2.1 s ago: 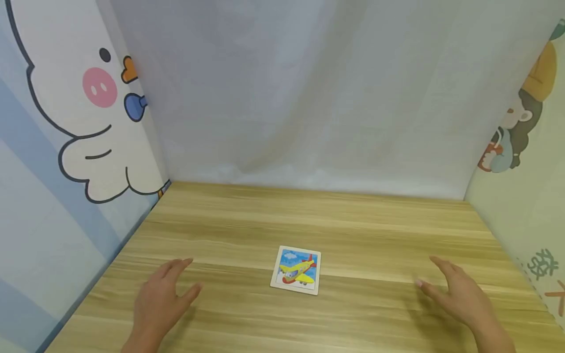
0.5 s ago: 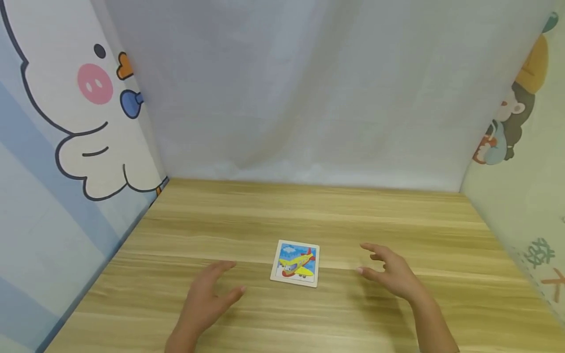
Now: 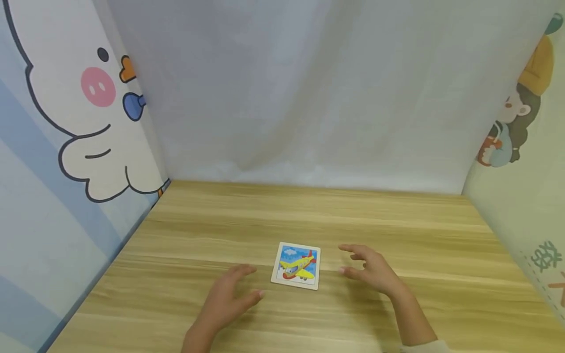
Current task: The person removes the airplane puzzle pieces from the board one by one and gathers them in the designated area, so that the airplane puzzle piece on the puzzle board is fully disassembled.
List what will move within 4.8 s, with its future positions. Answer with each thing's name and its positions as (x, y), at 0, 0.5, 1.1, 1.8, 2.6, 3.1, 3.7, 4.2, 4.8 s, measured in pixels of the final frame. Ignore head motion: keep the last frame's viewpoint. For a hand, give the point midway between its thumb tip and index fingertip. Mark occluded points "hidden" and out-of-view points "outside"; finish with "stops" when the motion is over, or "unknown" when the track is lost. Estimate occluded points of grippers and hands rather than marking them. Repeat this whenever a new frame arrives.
left hand: (258, 274) (265, 273) (274, 270) (285, 267) (295, 278) (298, 280) (299, 283) unknown
right hand: (333, 253) (317, 250) (300, 246) (290, 239) (286, 245) stops

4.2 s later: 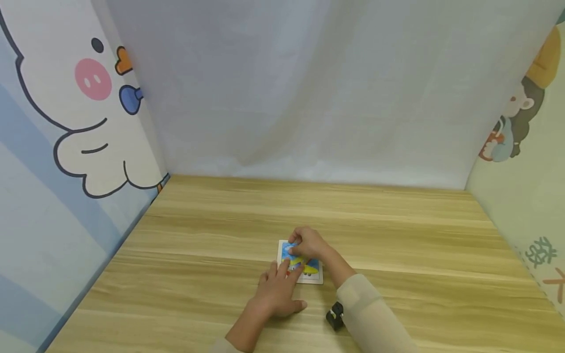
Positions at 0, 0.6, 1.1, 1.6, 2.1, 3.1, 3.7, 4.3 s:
blue puzzle piece with white cloud: (288, 248) (289, 246) (292, 242) (302, 240) (315, 238) (328, 232) stops
right hand: (286, 243) (287, 241) (291, 235) (299, 235) (312, 232) (326, 224) stops

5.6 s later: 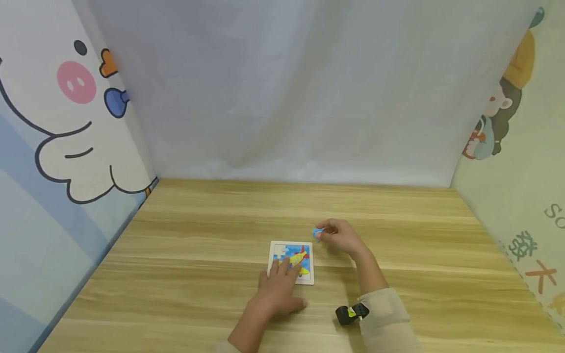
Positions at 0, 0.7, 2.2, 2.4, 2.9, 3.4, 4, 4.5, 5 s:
right hand: (311, 228) (297, 234) (289, 246) (289, 248) (290, 247) (291, 248) (290, 246) (291, 243) (292, 238)

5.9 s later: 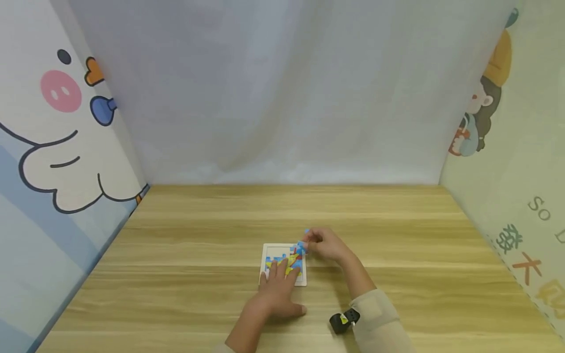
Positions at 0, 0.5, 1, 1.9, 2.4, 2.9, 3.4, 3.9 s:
blue sky puzzle piece with tabs: (300, 247) (308, 243) (319, 240) (331, 232) stops
right hand: (298, 240) (307, 237) (318, 234) (329, 226) (327, 226) (329, 226) (327, 226) (320, 226)

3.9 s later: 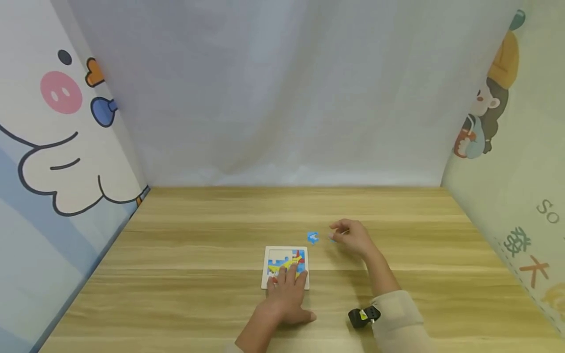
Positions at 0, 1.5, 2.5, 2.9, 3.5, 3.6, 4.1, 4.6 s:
right hand: (325, 229) (297, 249) (294, 255) (294, 253) (296, 247) (297, 247) (296, 246) (303, 244)

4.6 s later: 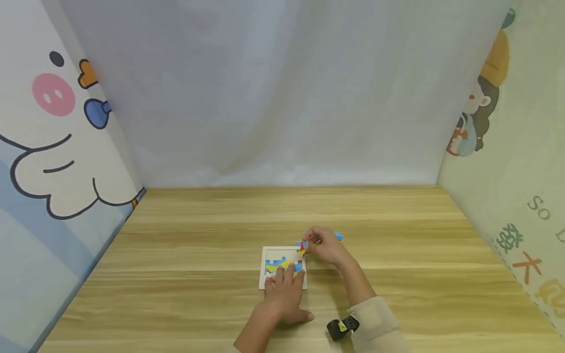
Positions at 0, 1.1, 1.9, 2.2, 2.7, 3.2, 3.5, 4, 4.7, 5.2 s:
puzzle piece with red and yellow airplane tail: (302, 248) (332, 242) (351, 238) (357, 236) stops
left hand: (304, 286) (303, 286) (303, 285) (303, 286) (304, 286) (304, 286) (304, 287) (305, 286) (297, 292) (292, 296)
right hand: (301, 241) (328, 236) (346, 230) (352, 228) (354, 230) (352, 229) (353, 229) (354, 228) (344, 230) (324, 233)

